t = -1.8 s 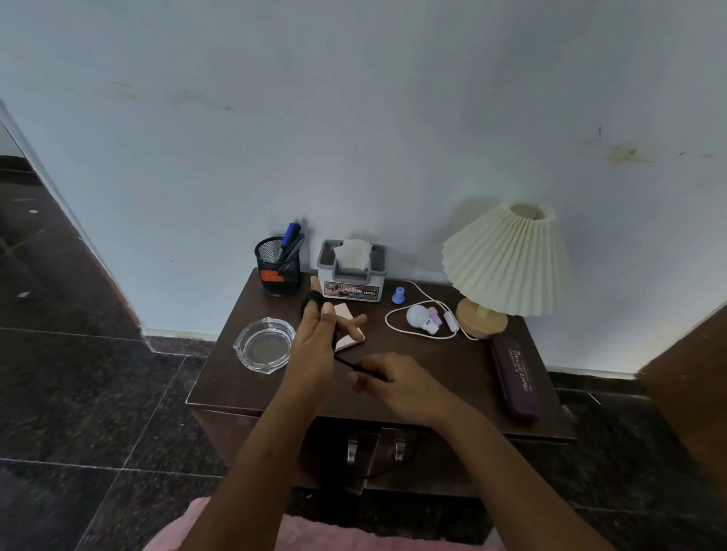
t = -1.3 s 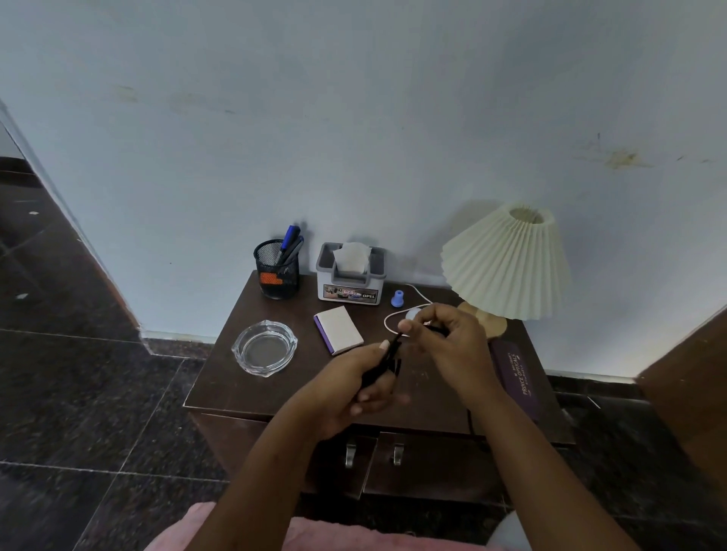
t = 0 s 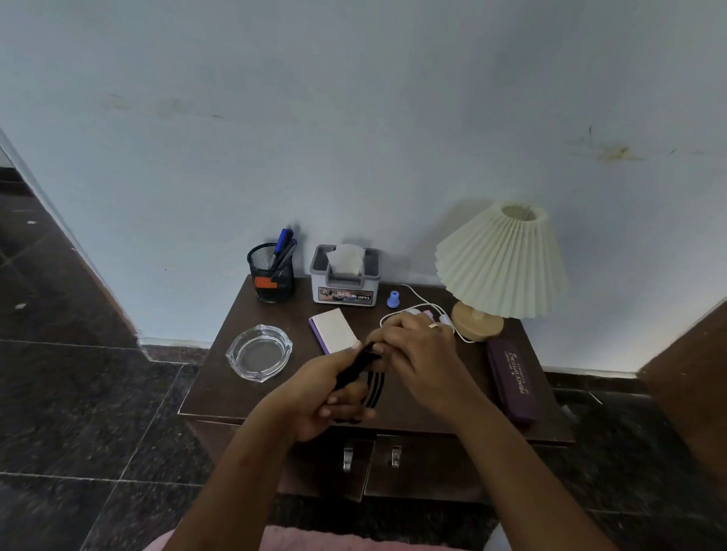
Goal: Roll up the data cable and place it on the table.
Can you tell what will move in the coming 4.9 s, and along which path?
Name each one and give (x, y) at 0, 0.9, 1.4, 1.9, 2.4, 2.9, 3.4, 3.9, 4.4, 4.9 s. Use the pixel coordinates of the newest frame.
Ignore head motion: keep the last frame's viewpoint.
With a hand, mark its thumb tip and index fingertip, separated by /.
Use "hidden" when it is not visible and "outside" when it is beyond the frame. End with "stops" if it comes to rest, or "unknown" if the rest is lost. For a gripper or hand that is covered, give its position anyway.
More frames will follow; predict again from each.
black data cable: (361, 377) (354, 369) (353, 376) (353, 373) (343, 367) (340, 376) (345, 377) (370, 375) (382, 381) (366, 371)
left hand: (363, 343)/(394, 369) (343, 320)/(343, 356) (337, 323)/(350, 350) (336, 320)/(354, 344) (326, 311)/(343, 340) (330, 318)/(338, 351) (331, 312)/(350, 340) (367, 333)/(370, 350) (380, 344)/(373, 363) (356, 333)/(357, 353)
right hand: (375, 341)/(365, 342) (361, 366)/(347, 362) (346, 370)/(344, 349) (350, 372)/(339, 361) (343, 367)/(341, 335) (348, 380)/(333, 366) (348, 350)/(331, 344) (385, 316)/(371, 336) (395, 317)/(392, 320) (357, 342)/(349, 353)

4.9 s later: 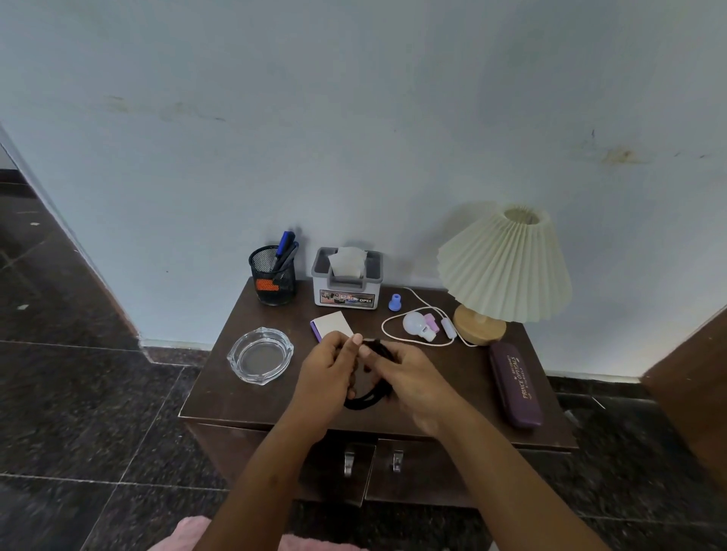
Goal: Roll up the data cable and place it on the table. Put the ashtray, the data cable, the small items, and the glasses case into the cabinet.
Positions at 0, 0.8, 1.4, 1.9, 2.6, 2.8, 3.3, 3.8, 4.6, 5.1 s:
black data cable: (368, 375) (356, 358) (359, 363) (350, 341) (364, 345) (359, 347) (400, 376) stops
left hand: (358, 336)/(359, 356) (337, 315)/(350, 338) (344, 327)/(350, 350) (334, 326)/(339, 335) (344, 344)/(353, 324) (342, 349)/(347, 324) (387, 387)/(391, 367) (384, 380)/(376, 360) (392, 395)/(374, 379) (390, 474)/(373, 428)
right hand: (359, 345)/(351, 356) (353, 343)/(362, 326) (351, 361)/(345, 345) (383, 318)/(369, 315) (382, 335)/(377, 323) (377, 344)/(374, 329) (410, 368)/(403, 357) (414, 375)/(406, 364) (419, 371)/(435, 360) (436, 492)/(443, 476)

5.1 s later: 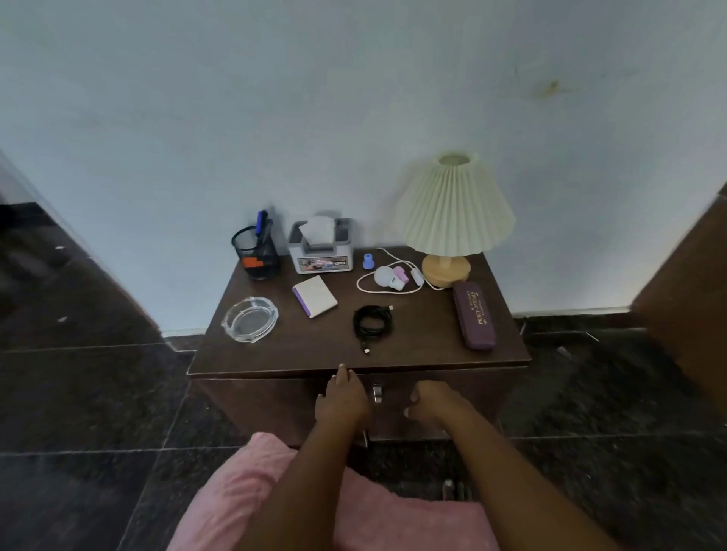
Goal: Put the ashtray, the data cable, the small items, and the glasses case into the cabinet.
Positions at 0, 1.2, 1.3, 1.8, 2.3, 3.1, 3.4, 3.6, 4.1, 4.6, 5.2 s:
brown cabinet door: (454, 398) (459, 414) (474, 427) (521, 466) (534, 461) (558, 452) stops
brown cabinet door: (278, 409) (278, 409) (278, 409) (278, 409) (278, 409) (278, 409) (284, 410) (282, 414) (228, 435) (200, 451) (182, 467)
left hand: (362, 397)/(349, 364) (386, 430)/(377, 424) (400, 451)/(388, 448) outside (526, 528)/(539, 482) (352, 410)/(355, 401) (333, 403)/(330, 397) (327, 396)/(325, 399) (248, 494)/(223, 480) (164, 525)/(146, 502) (153, 527)/(102, 494)
right hand: (404, 408)/(414, 398) (389, 472)/(391, 452) (394, 482)/(403, 465) (539, 502)/(551, 494) (569, 475)/(574, 457) (378, 412)/(393, 388) (337, 406)/(350, 373) (348, 407)/(342, 388) outside/(259, 539) (186, 508)/(159, 470) (220, 500)/(181, 457)

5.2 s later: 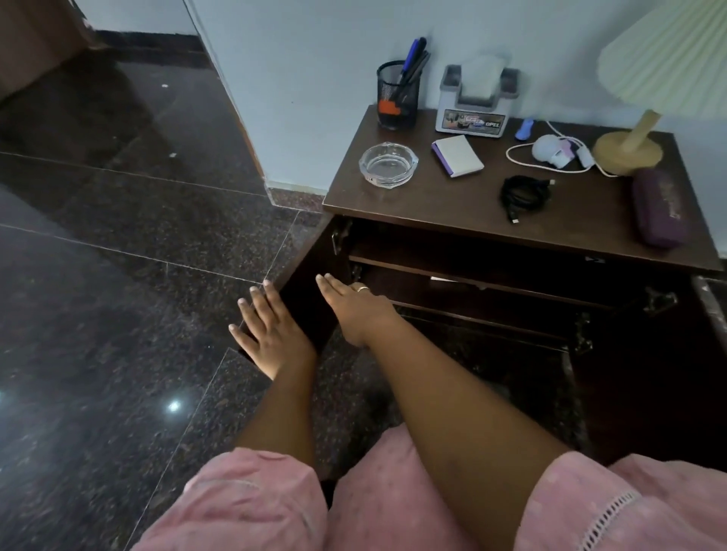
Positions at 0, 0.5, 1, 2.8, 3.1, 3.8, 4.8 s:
black data cable: (525, 194) (525, 194) (525, 194) (525, 194) (525, 194) (511, 200) (484, 291)
brown cabinet door: (304, 290) (292, 308) stops
clear glass ashtray: (389, 165) (389, 165) (389, 165) (383, 247) stops
left hand: (290, 325)/(256, 283) (347, 279)/(309, 253) (405, 209)/(381, 199) unknown
right hand: (355, 318)/(322, 273) (362, 275)/(366, 239) (412, 203)/(423, 191) (394, 252)/(390, 262) (397, 267)/(406, 248) (508, 215)/(504, 205) (496, 287)/(496, 291)

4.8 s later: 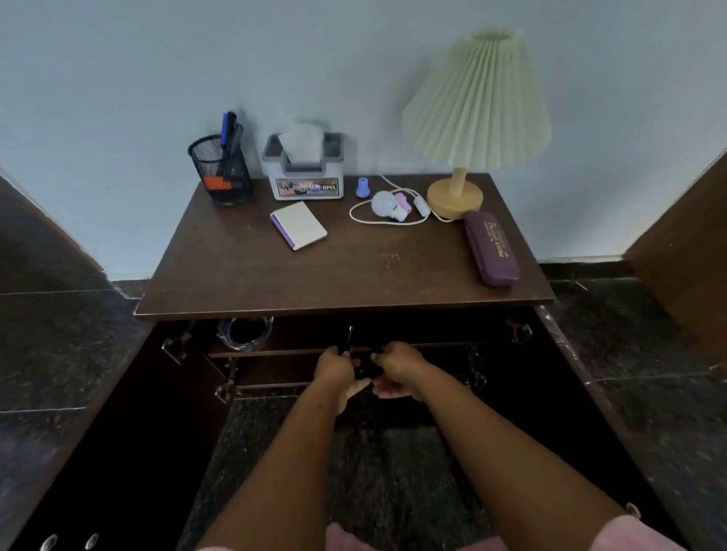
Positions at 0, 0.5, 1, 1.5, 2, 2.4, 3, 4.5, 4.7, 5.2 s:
black data cable: (362, 361) (361, 339) (369, 335) hidden hidden hidden hidden hidden hidden hidden
white light bulb: (386, 204) (386, 204) (386, 204) (386, 204) (386, 204) (386, 204) (388, 211) (340, 237) (378, 262) (382, 366)
small pink bottle: (402, 202) (402, 202) (402, 202) (402, 202) (402, 202) hidden hidden (398, 210) (415, 246) (442, 365)
left hand: (346, 356)/(351, 349) (353, 350)/(344, 340) (366, 354)/(359, 334) (376, 356)/(378, 352) (371, 249)/(371, 234) (359, 249)/(360, 238) (349, 252)/(351, 242) (339, 242)/(346, 245) (372, 267)/(378, 278) (375, 365)/(374, 374)
right hand: (372, 356)/(375, 358) (376, 338)/(381, 329) (370, 343)/(386, 312) (382, 365)/(382, 348) (393, 271)/(383, 259) (375, 211)/(395, 180) (374, 219)/(394, 193) (398, 212)/(394, 205) (428, 240)/(417, 244) (437, 344)/(437, 362)

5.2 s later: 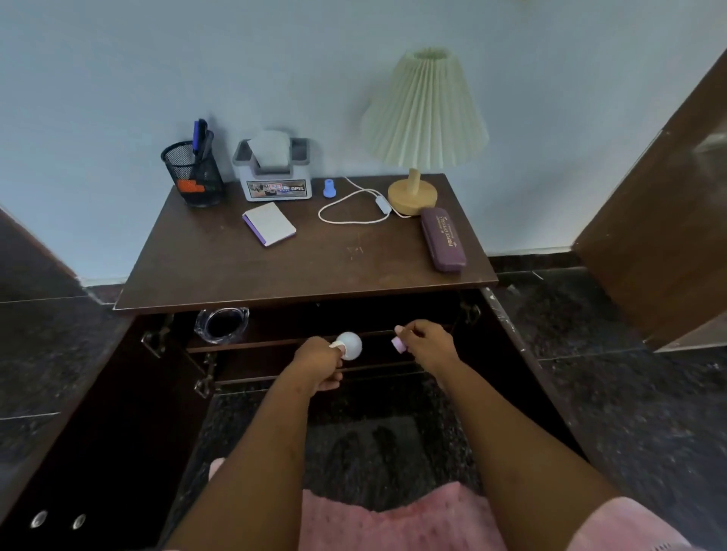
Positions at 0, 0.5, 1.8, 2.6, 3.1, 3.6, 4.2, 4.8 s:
white light bulb: (348, 345) (365, 323) (363, 305) stops
small pink bottle: (401, 343) (400, 327) (389, 308) (383, 308) (380, 306) stops
left hand: (341, 346)/(341, 355) (358, 326)/(354, 320) (363, 318)/(362, 321) (365, 318)/(364, 319) (361, 318)/(358, 320) (371, 336)/(362, 342) (294, 236)/(289, 222) (316, 235)/(291, 217)
right hand: (396, 325)/(397, 341) (398, 324)/(398, 326) (372, 322)/(372, 321) (385, 304)/(386, 309) (388, 311)/(388, 297) (379, 307)/(375, 313) (336, 237)/(336, 215) (309, 203)/(317, 186)

